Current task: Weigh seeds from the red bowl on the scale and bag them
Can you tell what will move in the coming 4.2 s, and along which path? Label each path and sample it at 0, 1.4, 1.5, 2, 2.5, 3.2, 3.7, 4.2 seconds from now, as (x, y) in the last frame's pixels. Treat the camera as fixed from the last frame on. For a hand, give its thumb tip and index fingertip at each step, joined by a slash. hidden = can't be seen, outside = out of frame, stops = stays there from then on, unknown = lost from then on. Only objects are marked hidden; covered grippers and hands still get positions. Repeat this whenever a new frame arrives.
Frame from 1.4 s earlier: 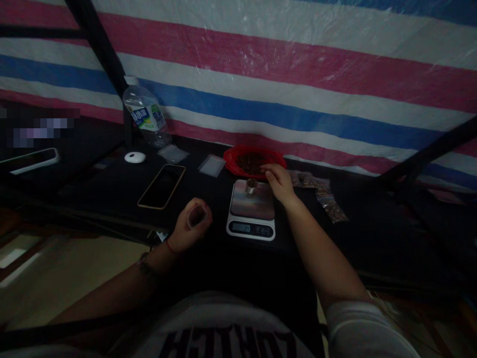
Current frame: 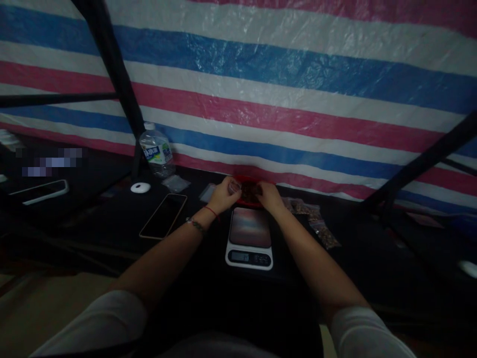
small clear cup: (256, 191) (253, 218) stops
right hand: (259, 194)/(256, 185) (257, 224)/(252, 203) (261, 216)/(258, 198) (276, 213)/(274, 211) (269, 272)/(264, 259) (267, 272)/(265, 260) (284, 249)/(279, 243) (250, 199)/(245, 192)

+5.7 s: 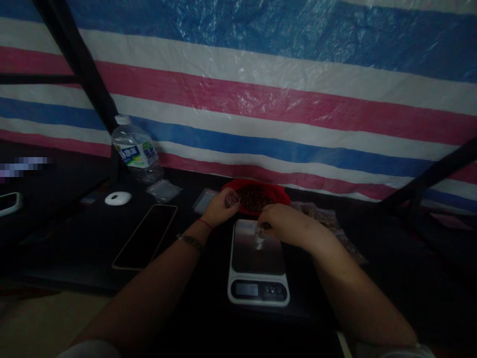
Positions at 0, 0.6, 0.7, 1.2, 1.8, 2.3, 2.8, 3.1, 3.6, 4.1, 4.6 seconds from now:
small clear cup: (260, 237) (260, 237) (260, 237) (260, 237) (257, 237) (253, 230) (255, 236) stops
small clear plastic bag: (232, 199) (231, 199) (232, 198) (232, 198) (231, 198) (231, 198) (229, 196) (237, 190) (235, 194) (232, 192) (232, 190)
left hand: (238, 205)/(237, 199) (239, 204)/(237, 199) (238, 204)/(237, 199) (238, 204)/(237, 198) (238, 203)/(237, 198) (238, 203)/(236, 198) (237, 201)/(234, 195) (244, 195)/(241, 188) (242, 197)/(239, 190) (239, 195)/(237, 189) (239, 194)/(237, 188)
right hand: (265, 227)/(260, 235) (264, 231)/(260, 237) (264, 231)/(259, 237) (263, 227)/(256, 232) (263, 243)/(256, 239) (258, 232)/(253, 230) (258, 226)/(251, 215) (259, 201)/(251, 199) (244, 203)/(241, 201) (255, 204)/(251, 195) (259, 204)/(253, 203)

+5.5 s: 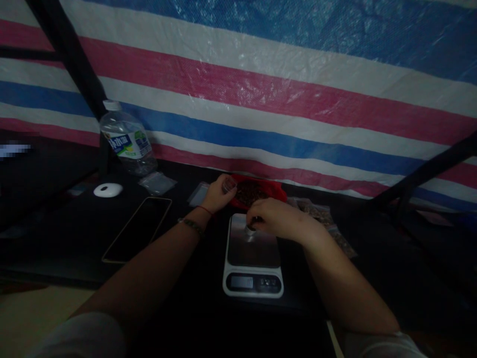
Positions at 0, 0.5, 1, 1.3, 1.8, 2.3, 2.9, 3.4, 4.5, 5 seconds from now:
right hand: (256, 225)/(250, 229) (257, 226)/(251, 231) (259, 214)/(253, 225) (264, 194)/(255, 194) (256, 204)/(250, 200) (260, 200)/(254, 198) (253, 227)/(248, 226) (255, 222)/(248, 224) (258, 221)/(252, 226) (236, 223)/(234, 227)

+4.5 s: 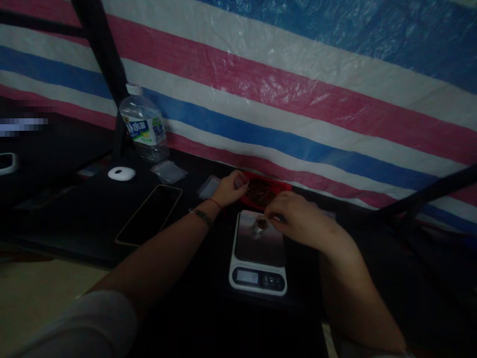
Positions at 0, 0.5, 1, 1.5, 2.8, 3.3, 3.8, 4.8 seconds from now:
right hand: (270, 219)/(263, 224) (248, 219)/(244, 223) (224, 225)/(223, 229) (266, 213)/(263, 212) (262, 198)/(256, 196) (264, 204)/(256, 199) (265, 201)/(259, 200) (265, 224)/(258, 225)

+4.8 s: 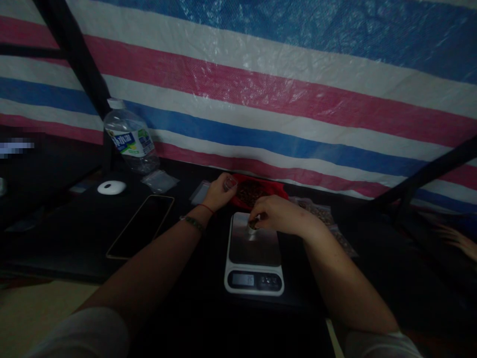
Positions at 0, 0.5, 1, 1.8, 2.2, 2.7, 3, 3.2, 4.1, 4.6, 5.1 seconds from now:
right hand: (257, 225)/(249, 226) (263, 197)/(253, 198) (256, 203)/(249, 200) (258, 217)/(250, 221) (258, 223)/(249, 224) (259, 218)/(250, 222) (259, 216)/(251, 221) (263, 224)/(260, 223) (265, 219)/(257, 223) (252, 201)/(247, 196) (259, 198)/(252, 197)

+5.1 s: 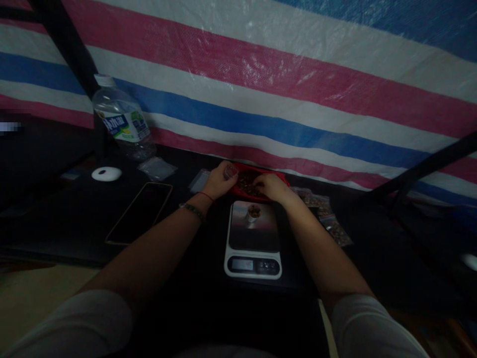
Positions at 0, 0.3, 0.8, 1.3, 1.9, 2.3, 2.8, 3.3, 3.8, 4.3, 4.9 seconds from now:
right hand: (258, 188)/(251, 187) (260, 189)/(252, 187) (259, 205)/(251, 206) (257, 212)/(249, 212) (262, 189)/(255, 186) (260, 191)/(255, 192) (262, 190)/(256, 190) (264, 193)/(257, 193) (264, 187)/(256, 187) (255, 206)/(246, 205) (256, 205)/(246, 209)

